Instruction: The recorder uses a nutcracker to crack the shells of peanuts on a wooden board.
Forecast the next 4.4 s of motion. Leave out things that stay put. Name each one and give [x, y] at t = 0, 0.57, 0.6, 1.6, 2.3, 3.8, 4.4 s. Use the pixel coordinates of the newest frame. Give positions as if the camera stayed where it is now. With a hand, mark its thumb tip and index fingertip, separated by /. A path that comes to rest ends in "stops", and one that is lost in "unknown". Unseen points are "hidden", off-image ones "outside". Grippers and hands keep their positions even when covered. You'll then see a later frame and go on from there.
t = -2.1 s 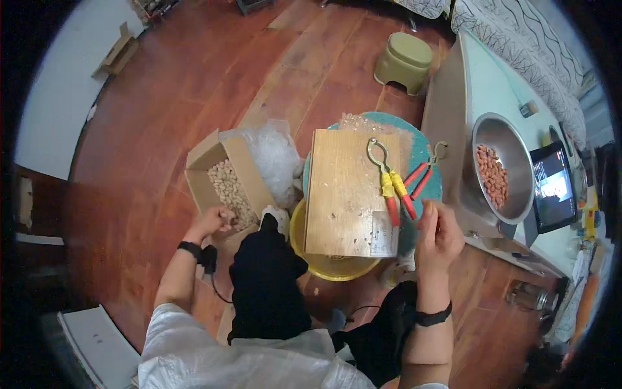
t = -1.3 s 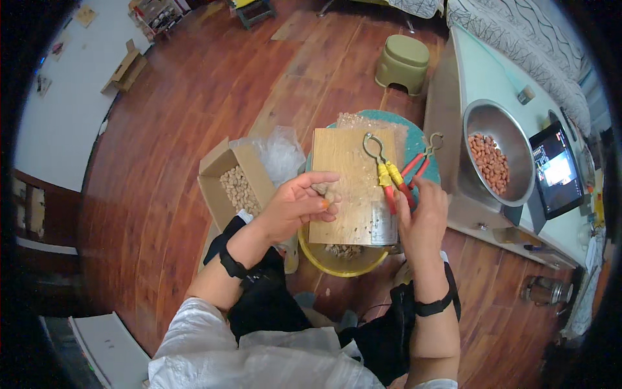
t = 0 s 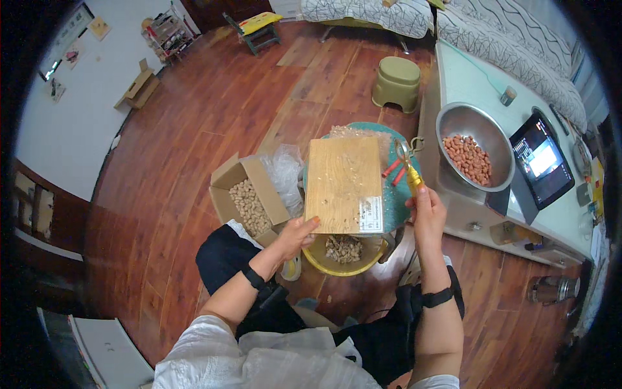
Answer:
wooden board: [344, 185] [342, 185] [341, 185] [284, 269] [331, 250] [334, 264] [337, 267]
nutcracker with yellow-taped red handles: [413, 175] [414, 177] [414, 177] [427, 187] [430, 192] [357, 266] [359, 261]
left hand: [318, 217]/[321, 224] [312, 219]/[314, 229] [311, 220]/[313, 229] [253, 306]/[255, 312] [308, 257]/[311, 270] [301, 267]/[305, 281] [301, 269]/[304, 283]
right hand: [420, 186]/[412, 189] [422, 189]/[414, 191] [423, 189]/[414, 191] [438, 195]/[426, 197] [442, 202]/[430, 201] [351, 263]/[362, 271] [351, 263]/[362, 271]

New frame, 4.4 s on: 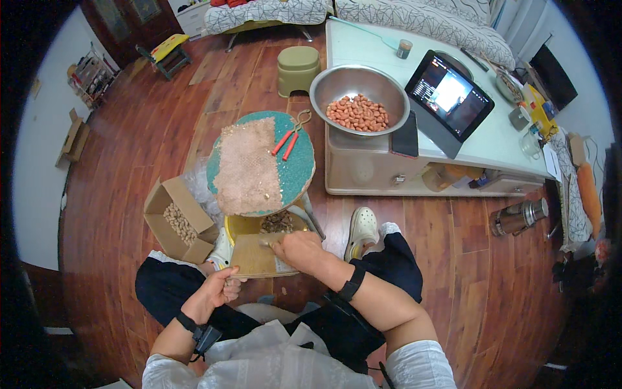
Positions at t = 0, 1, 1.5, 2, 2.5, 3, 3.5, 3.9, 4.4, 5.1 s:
wooden board: [263, 255] [252, 267] [194, 280] [219, 183] [240, 168] stops
nutcracker with yellow-taped red handles: [281, 243] [274, 247] [265, 213] [309, 163] [270, 161] [258, 167] [256, 171] [257, 172] [260, 164] [260, 164]
left hand: [234, 266]/[242, 279] [220, 283]/[226, 295] [155, 312]/[167, 314] [190, 224]/[196, 230] [228, 216]/[225, 224] [198, 210]/[198, 206] [208, 184]/[209, 175] [219, 180]/[222, 175] [224, 189]/[227, 180] [226, 185]/[233, 184]
right hand: [273, 247]/[289, 252] [275, 244]/[284, 247] [284, 205]/[275, 219] [327, 166]/[311, 166] [276, 178]/[283, 158] [261, 187]/[270, 164] [265, 192]/[268, 169] [265, 195]/[271, 170] [243, 192]/[242, 169] [235, 194]/[241, 185]

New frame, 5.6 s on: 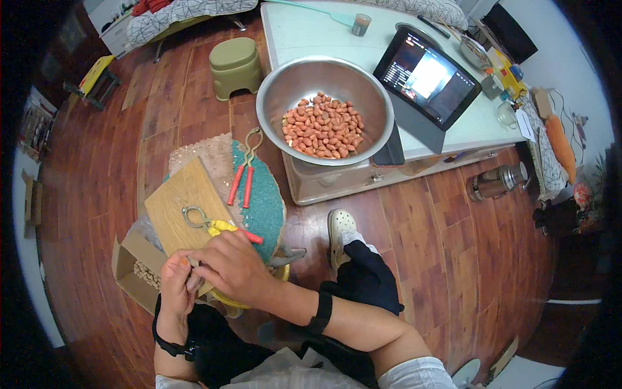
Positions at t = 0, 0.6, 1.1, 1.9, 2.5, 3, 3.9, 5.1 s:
nutcracker with yellow-taped red handles: [220, 228] [220, 228] [220, 228] [226, 228] [240, 252] [238, 255] [217, 264] [218, 270]
single peanut in its shell: [193, 262] [192, 258] [192, 257] [200, 247] [206, 245] [205, 246] [201, 250] [202, 253]
left hand: [182, 257]/[195, 256] [190, 267]/[187, 250] [196, 265]/[187, 252] [203, 253]/[197, 243] [208, 253]/[201, 246] [206, 255]/[200, 250] [199, 257]/[194, 253] [199, 261]/[191, 256]
right hand: [200, 270]/[198, 255] [203, 261]/[203, 252] [205, 258]/[209, 255] [241, 244]/[243, 214] [256, 262]/[256, 251] [255, 266]/[252, 255] [235, 276]/[234, 262] [235, 285]/[235, 270]

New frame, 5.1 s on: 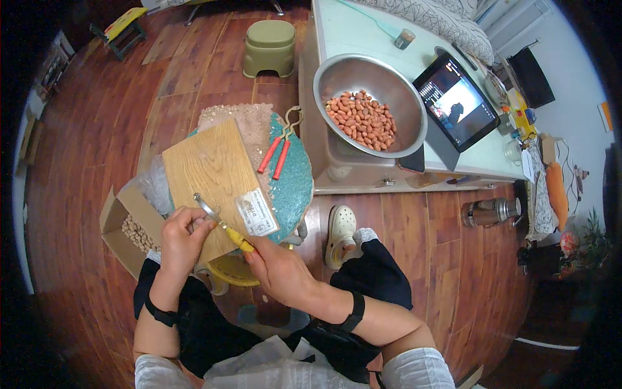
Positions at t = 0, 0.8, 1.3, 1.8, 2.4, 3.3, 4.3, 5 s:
nutcracker with yellow-taped red handles: [234, 236] [234, 237] [231, 239] [233, 239] [235, 241] [269, 211] [245, 227] [249, 227]
single peanut in its shell: [213, 218] [212, 219] [210, 221] [210, 221] [211, 221] [212, 201] [210, 214] hidden
left hand: [208, 226]/[200, 219] [208, 227]/[200, 218] [206, 229]/[197, 223] [206, 228]/[197, 223] [207, 228]/[198, 223] [213, 205]/[213, 195] [205, 210]/[205, 204] [220, 214]/[211, 210]
right hand: [247, 255]/[248, 240] [246, 255]/[253, 247] [244, 258]/[254, 255] [245, 258]/[251, 252] [246, 259]/[256, 255] [285, 223]/[284, 231] [253, 242]/[258, 236] [263, 241]/[267, 236]

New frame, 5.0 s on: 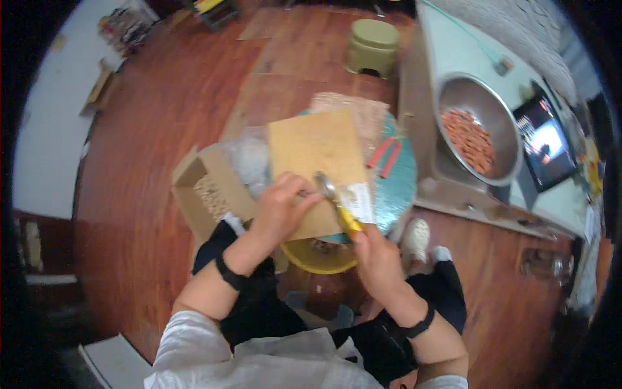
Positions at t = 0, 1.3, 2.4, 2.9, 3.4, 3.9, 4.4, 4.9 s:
nutcracker with yellow-taped red handles: [346, 218] [348, 223] [343, 226] [361, 215] [362, 219] [352, 225] [348, 226] [357, 223]
left hand: [316, 199]/[308, 192] [317, 205]/[311, 196] [314, 208]/[306, 199] [323, 198]/[320, 188] [314, 189]/[309, 190] unknown
right hand: [354, 235]/[358, 231] [355, 239]/[357, 230] [351, 243]/[351, 232] [370, 233]/[368, 225] [369, 237]/[370, 228] [358, 242]/[362, 238] stops

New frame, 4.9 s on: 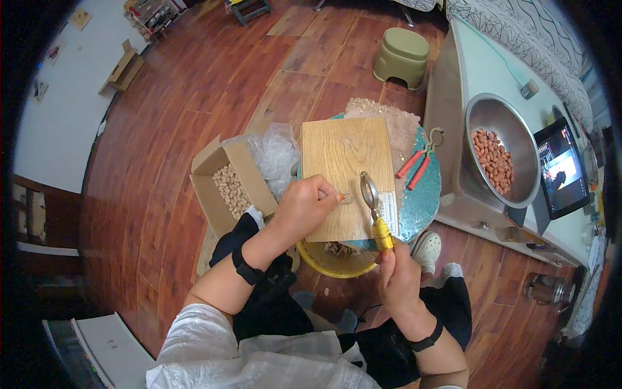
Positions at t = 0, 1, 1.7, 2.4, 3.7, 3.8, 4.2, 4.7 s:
nutcracker with yellow-taped red handles: [381, 230] [371, 232] [396, 197] [384, 178] stops
left hand: [335, 196]/[328, 198] [336, 196]/[329, 198] [336, 196]/[327, 197] [326, 193]/[320, 195] [331, 194]/[335, 188] [332, 194]/[334, 191] [331, 191]/[332, 195] [341, 194]/[344, 197]
right hand: [379, 251]/[383, 243] [375, 251]/[379, 243] [401, 213]/[409, 200] [359, 203]/[364, 185] [345, 205]/[349, 190] [345, 205]/[348, 192] [346, 204]/[350, 197] [357, 208]/[361, 201]

